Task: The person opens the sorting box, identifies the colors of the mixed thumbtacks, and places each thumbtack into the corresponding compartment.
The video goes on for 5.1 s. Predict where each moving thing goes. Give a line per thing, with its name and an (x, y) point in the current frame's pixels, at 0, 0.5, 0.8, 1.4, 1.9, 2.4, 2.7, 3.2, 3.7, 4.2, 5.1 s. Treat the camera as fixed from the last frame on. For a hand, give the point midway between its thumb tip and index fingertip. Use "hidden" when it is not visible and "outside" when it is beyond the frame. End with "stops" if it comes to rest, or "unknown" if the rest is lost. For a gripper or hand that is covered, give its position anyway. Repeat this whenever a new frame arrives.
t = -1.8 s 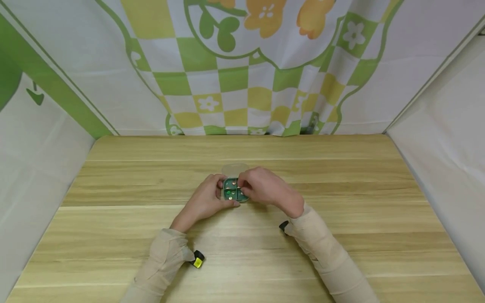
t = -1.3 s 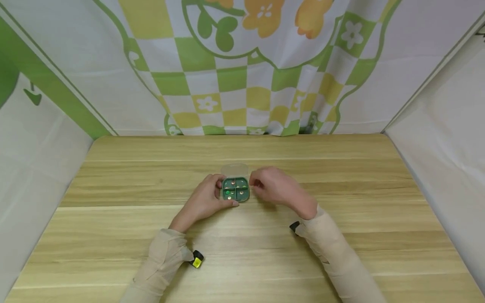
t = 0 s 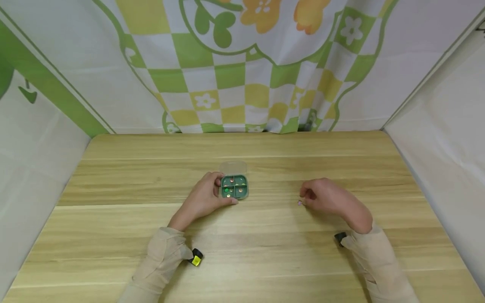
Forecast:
small blue thumbtack: (302, 201) (301, 201) (302, 197) (302, 194) hidden hidden hidden hidden hidden (242, 192) (243, 192)
right hand: (293, 199) (295, 198) (295, 194) (294, 192) (281, 188) (262, 184) (253, 185) (238, 187) (235, 189) (236, 188) (246, 185)

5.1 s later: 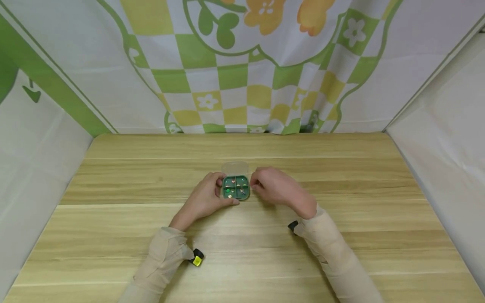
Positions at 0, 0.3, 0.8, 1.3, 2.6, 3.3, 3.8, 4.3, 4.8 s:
small pale thumbtack: hidden hidden hidden (302, 202) hidden hidden hidden hidden (239, 195)
right hand: (247, 186) (261, 185) (288, 190) (294, 200) (296, 195) (283, 188) (259, 189) (238, 187) (236, 187)

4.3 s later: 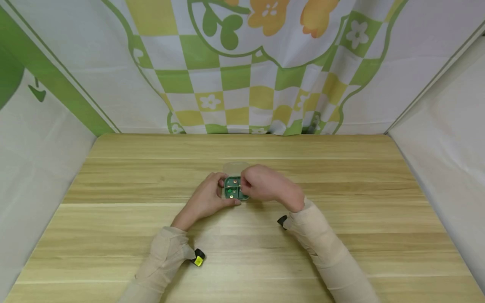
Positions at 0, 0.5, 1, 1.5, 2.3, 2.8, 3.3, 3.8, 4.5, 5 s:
right hand: (240, 187) (238, 187) (240, 188) (256, 190) (294, 203) (293, 203) (294, 202) (292, 202) (286, 194) (275, 191)

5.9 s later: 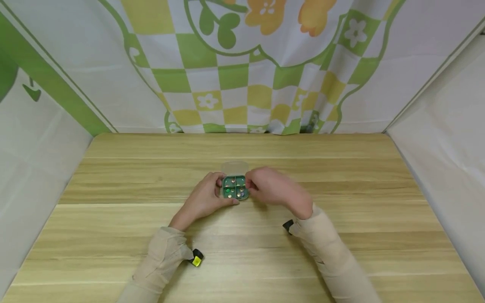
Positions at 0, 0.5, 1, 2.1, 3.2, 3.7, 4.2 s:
small pale thumbtack: (239, 195) (239, 195) (239, 195) (239, 195) (248, 191) (242, 189) (242, 190)
left hand: (226, 189) (226, 189) (227, 189) (227, 189) (227, 171) (224, 166) (225, 171)
right hand: (245, 188) (238, 189) (238, 189) (245, 181) (242, 166) (234, 174) (235, 175)

